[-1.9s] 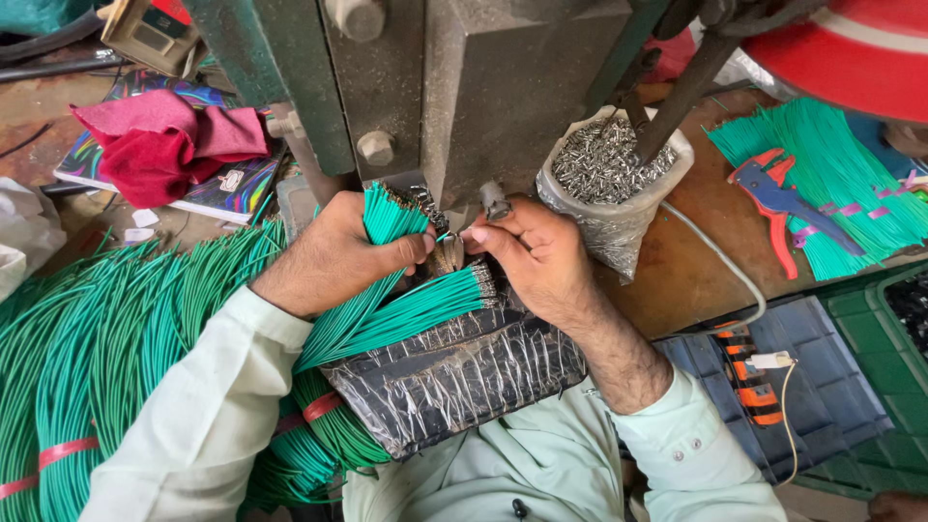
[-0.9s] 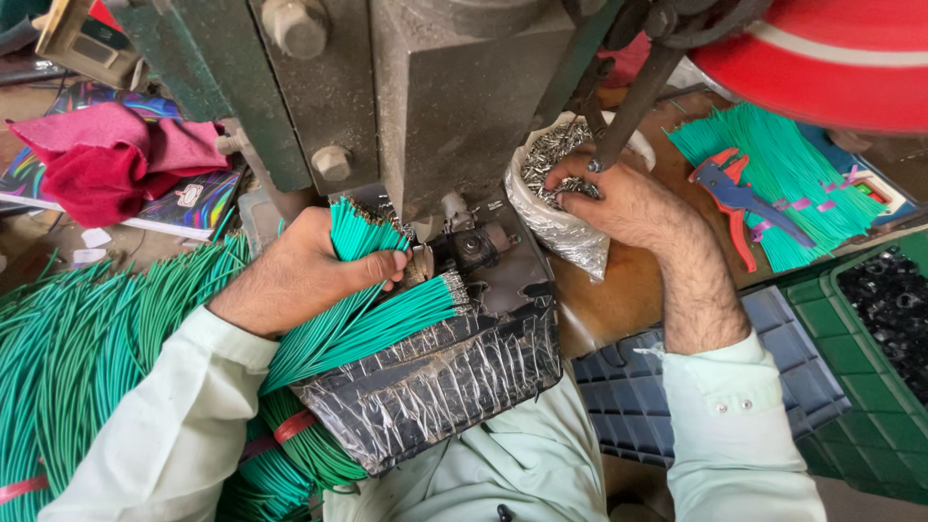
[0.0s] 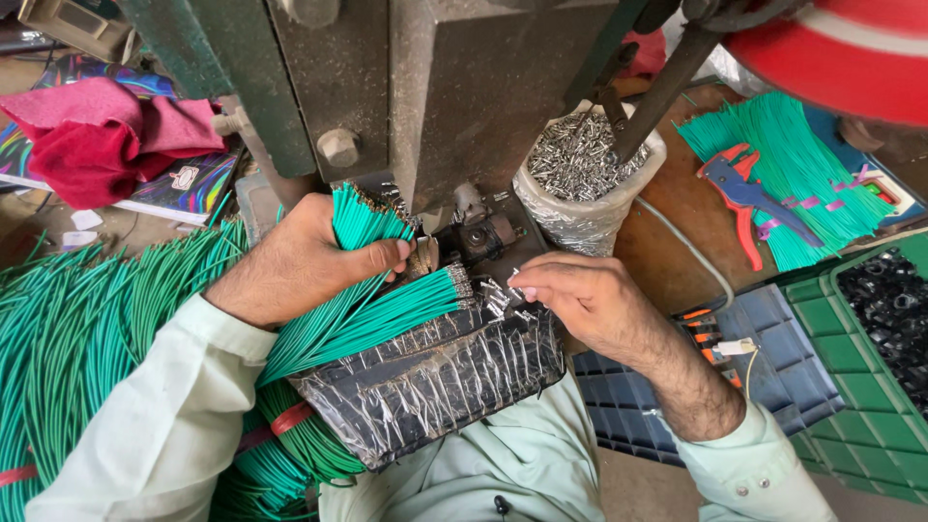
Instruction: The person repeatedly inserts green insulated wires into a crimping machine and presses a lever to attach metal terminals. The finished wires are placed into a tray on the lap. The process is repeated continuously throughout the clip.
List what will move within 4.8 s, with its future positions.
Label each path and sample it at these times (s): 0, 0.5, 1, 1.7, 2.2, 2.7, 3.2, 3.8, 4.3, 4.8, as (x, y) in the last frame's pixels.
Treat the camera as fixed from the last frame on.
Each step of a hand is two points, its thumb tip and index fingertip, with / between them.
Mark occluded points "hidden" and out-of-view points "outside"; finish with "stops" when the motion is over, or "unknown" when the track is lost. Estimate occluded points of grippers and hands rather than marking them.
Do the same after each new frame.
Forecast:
right hand: (529, 290)/(516, 277) (534, 283)/(520, 261) (498, 268)/(499, 259) (519, 238)/(515, 234) (448, 236)/(442, 230) (476, 264)/(476, 252) (472, 236)/(459, 227) (447, 238)/(447, 238) (521, 277)/(518, 264) (456, 235)/(451, 230)

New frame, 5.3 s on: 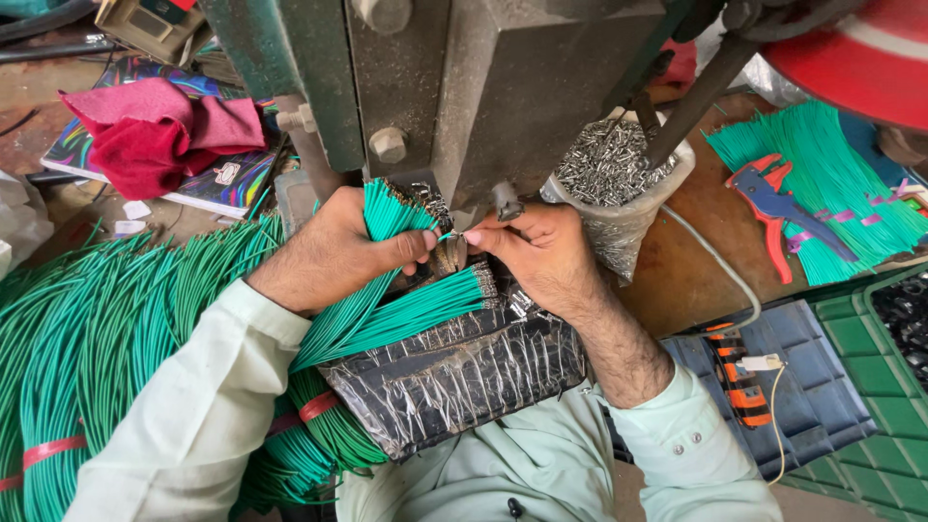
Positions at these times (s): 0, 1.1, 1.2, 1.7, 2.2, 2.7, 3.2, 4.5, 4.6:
right hand: (476, 239)/(473, 236) (475, 239)/(473, 233) (485, 254)/(475, 239) (535, 265)/(537, 257) (476, 238)/(474, 232) (506, 265)/(496, 252) (517, 242)/(510, 233) (523, 270)/(524, 259) (517, 243)/(508, 236)

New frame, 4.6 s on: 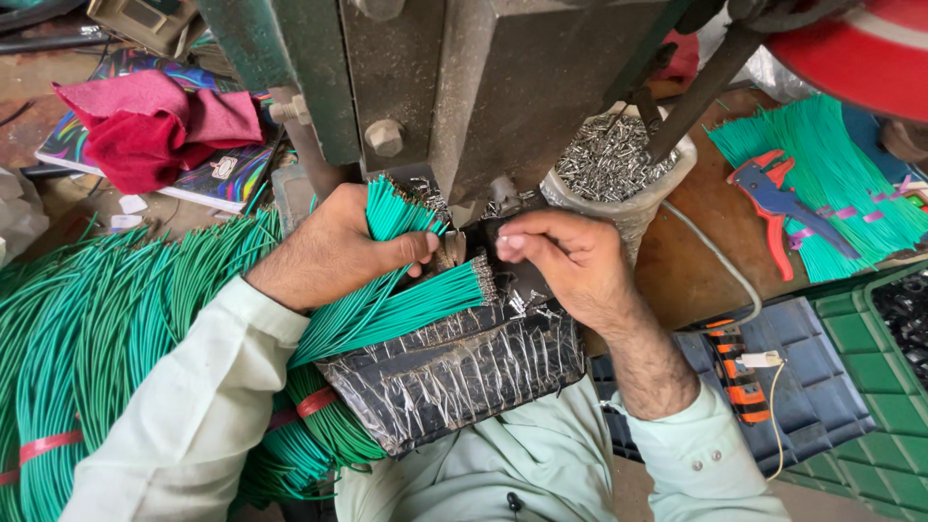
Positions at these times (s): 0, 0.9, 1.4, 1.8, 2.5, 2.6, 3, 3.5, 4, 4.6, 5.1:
right hand: (517, 238)/(507, 231) (520, 281)/(511, 270) (522, 233)/(511, 224) (476, 234)/(474, 231) (528, 272)/(530, 267) (528, 260)/(521, 242) (488, 229)/(485, 221) (485, 248)/(473, 236) (543, 261)/(539, 254) (475, 232)/(475, 231) (526, 284)/(519, 272)

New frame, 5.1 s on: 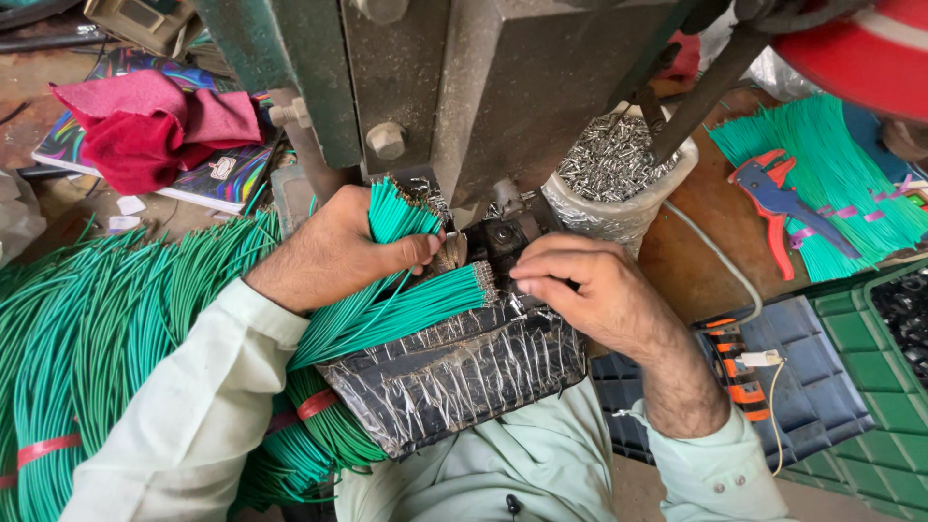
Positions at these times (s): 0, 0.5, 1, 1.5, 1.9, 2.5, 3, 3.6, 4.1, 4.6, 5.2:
right hand: (528, 285)/(521, 273) (509, 227)/(505, 223) (483, 230)/(477, 228) (524, 300)/(516, 282) (512, 241)/(503, 235) (475, 237)/(477, 235) (519, 302)/(518, 294) (479, 237)/(476, 234) (502, 268)/(493, 260) (541, 290)/(536, 273) (476, 235)/(474, 232)

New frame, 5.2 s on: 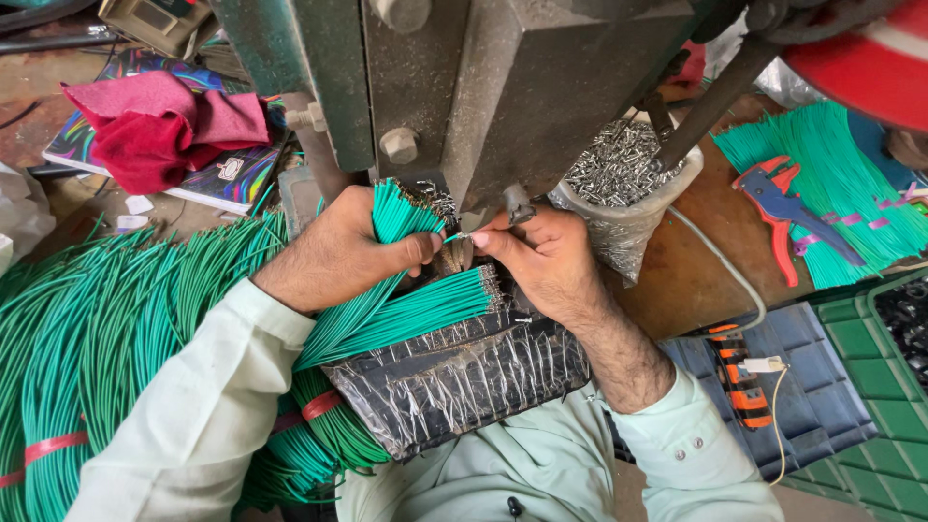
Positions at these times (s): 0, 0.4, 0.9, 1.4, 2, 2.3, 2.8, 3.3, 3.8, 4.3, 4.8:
left hand: (435, 246)/(429, 253) (437, 249)/(436, 252) (442, 254)/(442, 252) (437, 243)/(431, 253) (443, 251)/(439, 257) (441, 249)/(439, 250) (438, 244)/(432, 251) (443, 249)/(440, 251) (437, 245)/(435, 247) (437, 246)/(427, 254) (449, 264)/(448, 259)
right hand: (481, 238)/(478, 235) (487, 249)/(480, 236) (528, 274)/(527, 264) (483, 235)/(481, 233) (565, 318)/(561, 299) (529, 249)/(519, 238) (482, 237)/(486, 239) (527, 317)/(523, 305) (510, 232)/(503, 223) (484, 236)/(481, 232) (612, 167)/(621, 151)

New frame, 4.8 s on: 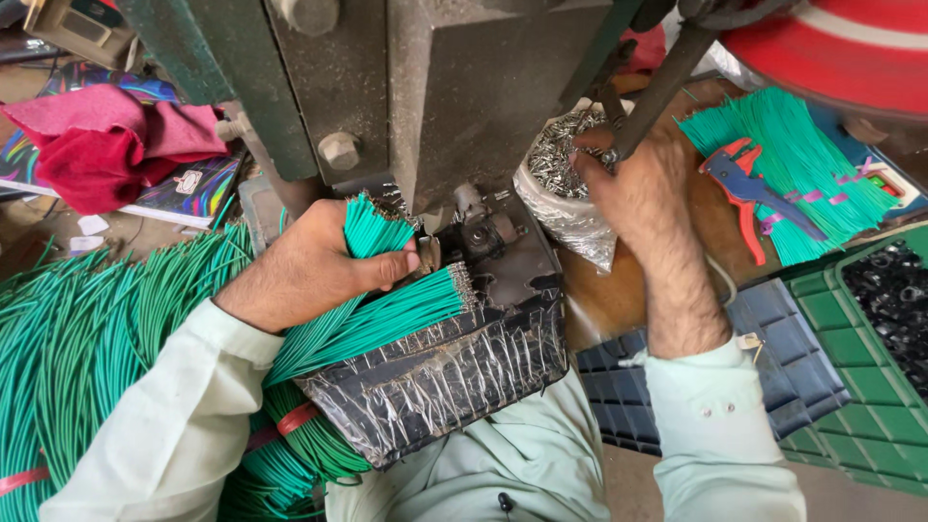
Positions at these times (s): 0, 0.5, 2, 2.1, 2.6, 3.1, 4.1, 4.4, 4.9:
bundle of green wires: (371, 239) (369, 235) (359, 226) (360, 225) (369, 232) (362, 226) stops
handful of metal terminals: (592, 157) hidden (493, 302) stops
left hand: (415, 267)/(415, 262) (410, 262)/(412, 257) (401, 247)/(395, 262) (401, 247)/(397, 259) (412, 263)/(401, 261) (402, 250)/(402, 254) (404, 256)/(408, 246) (405, 256)/(406, 254) (403, 249)/(398, 259)
right hand: (576, 160)/(584, 143) (605, 122)/(608, 120) (453, 236)/(446, 229) (451, 235)/(447, 232) (488, 285)/(486, 268) (466, 236)/(456, 230) (514, 283)/(514, 275) (491, 243)/(478, 232) (454, 239)/(454, 237)

